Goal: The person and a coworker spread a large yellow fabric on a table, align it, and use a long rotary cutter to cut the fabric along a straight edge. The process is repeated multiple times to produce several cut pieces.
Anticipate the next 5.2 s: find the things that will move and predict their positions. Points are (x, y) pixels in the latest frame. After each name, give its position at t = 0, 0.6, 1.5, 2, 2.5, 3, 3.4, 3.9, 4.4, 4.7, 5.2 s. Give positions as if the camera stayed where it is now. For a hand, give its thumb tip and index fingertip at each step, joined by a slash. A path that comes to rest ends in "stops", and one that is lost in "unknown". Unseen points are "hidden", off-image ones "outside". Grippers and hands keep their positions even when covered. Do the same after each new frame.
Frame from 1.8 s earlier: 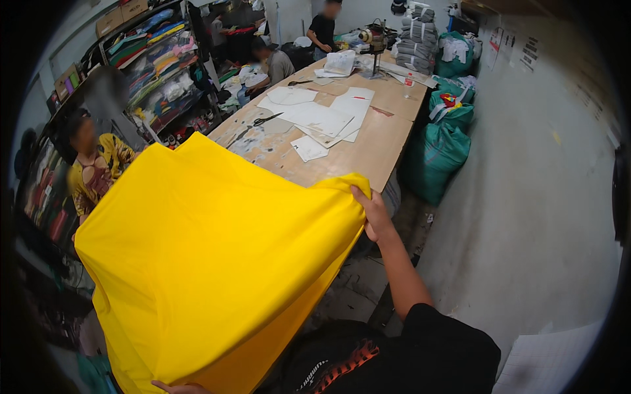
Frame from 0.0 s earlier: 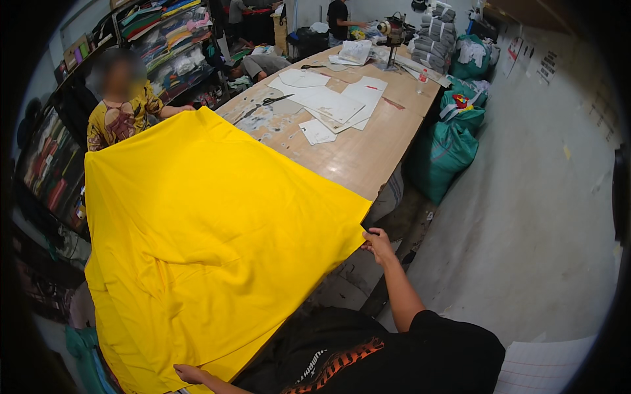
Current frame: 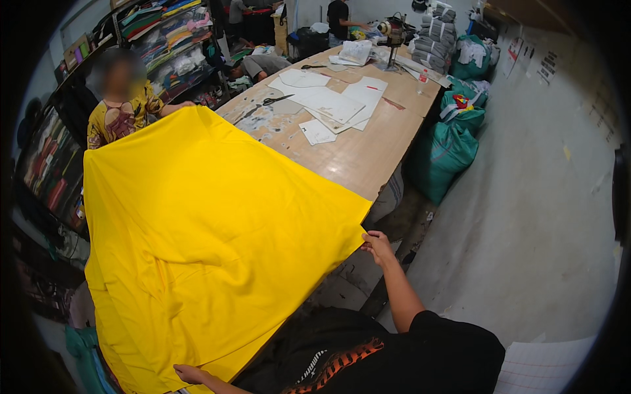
yellow fabric sheet: (217, 241) (220, 247) (225, 250) (228, 250) (224, 250) (220, 248) stops
left hand: (173, 365)/(177, 366) (169, 380)/(171, 378) outside/(179, 390) (208, 386)/(216, 383) outside/(204, 393) outside/(210, 391) (207, 393)/(213, 389) (209, 393)/(216, 390) (212, 393)/(222, 393) stops
right hand: (365, 234)/(368, 232) (358, 222)/(364, 217) (383, 167)/(382, 164) (376, 201)/(376, 196) (378, 196)/(377, 191) (380, 195)/(378, 189) (379, 196)/(377, 190) (376, 200)/(374, 194) (375, 200)/(374, 194) (361, 198)/(364, 190) (347, 208)/(353, 195)

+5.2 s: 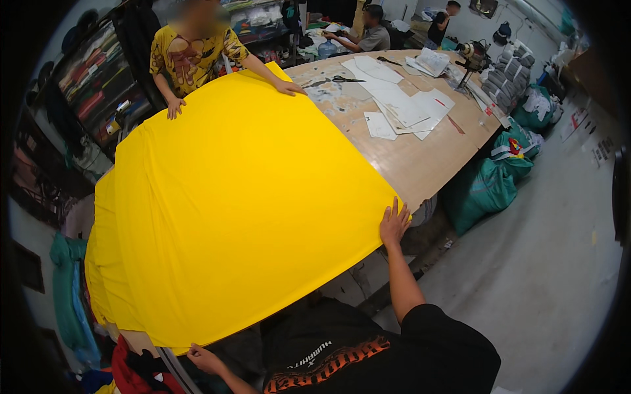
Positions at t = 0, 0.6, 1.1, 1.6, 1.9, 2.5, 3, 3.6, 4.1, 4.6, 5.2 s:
yellow fabric sheet: (251, 202) (245, 201) (247, 206) (229, 211) (212, 226) (214, 245) (230, 219) (246, 204) (246, 201) (240, 202) (240, 202)
left hand: (190, 345)/(194, 350) (152, 334)/(160, 337) (141, 331)/(150, 325) (153, 351)/(158, 347) (151, 357)/(154, 352) (140, 358)/(145, 353) (157, 356)/(164, 355) (176, 350)/(182, 350) (167, 349)/(171, 347) (158, 322)/(144, 319) (163, 328)/(149, 324)
right hand: (388, 209)/(398, 198) (326, 239)/(337, 222) (313, 250)/(322, 234) (319, 246)/(326, 231) (321, 244)/(328, 227) (322, 243)/(328, 227) (320, 245)/(326, 228) (317, 249)/(324, 232) (321, 245)/(328, 229) (321, 244)/(328, 227) (319, 250)/(325, 233)

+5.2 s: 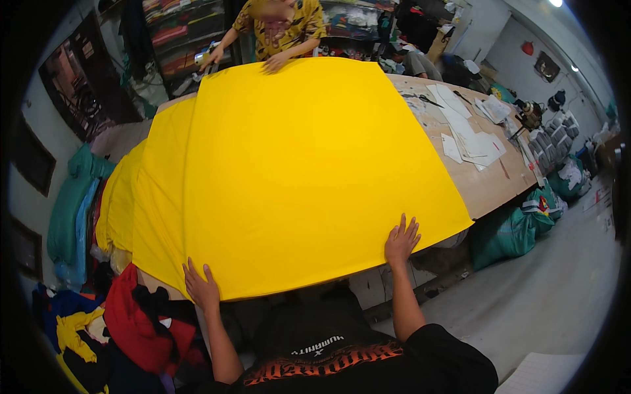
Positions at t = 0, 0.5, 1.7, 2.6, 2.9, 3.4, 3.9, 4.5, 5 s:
electric rotary cutter: (204, 59) (204, 59) (204, 59) (180, 278) (183, 148) (202, 57) stops
long metal cutter guide rail: (203, 330) (203, 330) (203, 330) (203, 330) (203, 330) (203, 330) (194, 215) (193, 218) (197, 202)
left hand: (205, 268)/(188, 259) (228, 255)/(215, 244) (178, 268)/(169, 272) (186, 303)/(184, 305) (202, 165)/(205, 161) (200, 274)/(196, 268) (204, 343)/(218, 354) (196, 344)/(211, 359) (194, 317)/(202, 329)
right hand: (397, 229)/(406, 216) (399, 224)/(408, 212) (402, 210)/(408, 196) unknown

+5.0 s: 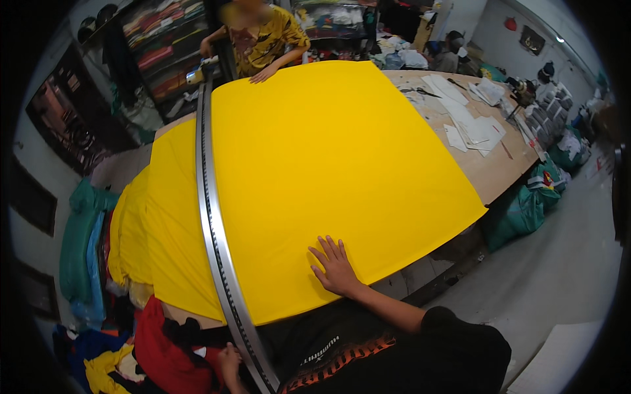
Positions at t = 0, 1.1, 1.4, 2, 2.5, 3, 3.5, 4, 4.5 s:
long yellow fabric length: (163, 222) (261, 173) (355, 144) (411, 137) (377, 159) (354, 157) (333, 165) (335, 159) (371, 157)
long metal cutter guide rail: (214, 227) (269, 330) stops
left hand: (229, 342)/(238, 353) (335, 239)/(335, 251) (432, 235)/(428, 239) (316, 200)/(307, 193) (328, 232)/(316, 230) (318, 235)/(314, 234) (309, 256)/(307, 251) (291, 235)/(307, 246) (278, 227)/(286, 228)
right hand: (314, 270)/(312, 250) (361, 231)/(334, 244) (431, 205)/(417, 207) (507, 159)/(498, 155) (471, 208)/(471, 204) (479, 206)/(480, 201) (468, 219)/(473, 210) (464, 209)/(468, 202) (478, 198)/(475, 201)

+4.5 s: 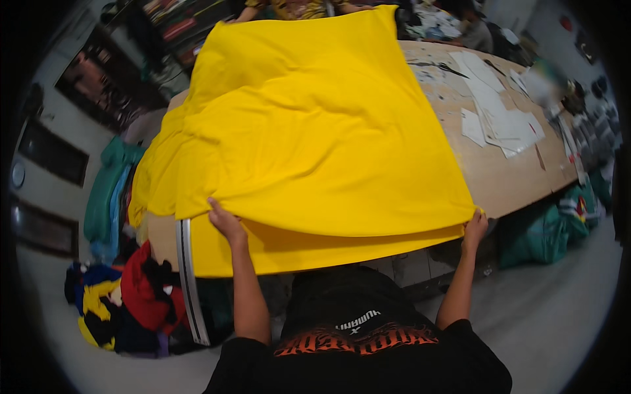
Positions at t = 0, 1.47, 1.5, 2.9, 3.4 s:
long yellow fabric length: (311, 138) (342, 163) (340, 163) (332, 163) (335, 169)
left hand: (212, 195)/(226, 197) (186, 270)/(191, 267) (188, 270)/(193, 267) (193, 261)/(197, 264) (198, 262)/(199, 265)
right hand: (480, 211)/(477, 214) (486, 225)/(487, 229) (485, 225)/(486, 230) (486, 226)/(488, 229) (480, 229)/(481, 232)

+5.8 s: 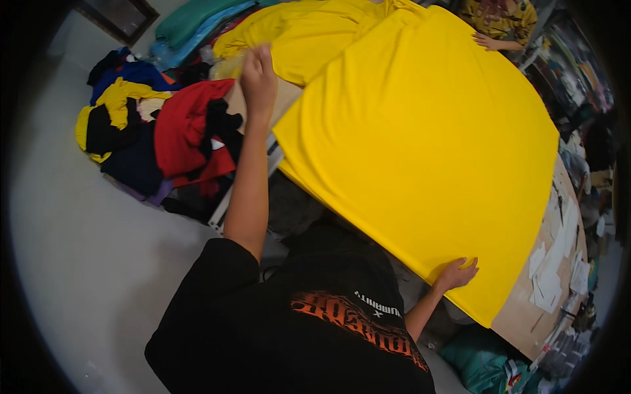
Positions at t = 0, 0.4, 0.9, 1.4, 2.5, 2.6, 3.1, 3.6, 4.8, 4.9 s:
long yellow fabric length: (414, 148) (416, 148) (399, 145) (405, 149) (422, 140) (422, 139) (445, 147) stops
left hand: (263, 60)/(265, 61) (305, 102)/(314, 115) (256, 124)/(252, 121) (271, 143)/(271, 148) (263, 145)/(265, 150) (262, 145)/(263, 150) (297, 127)/(296, 114) (368, 184)/(375, 160) stops

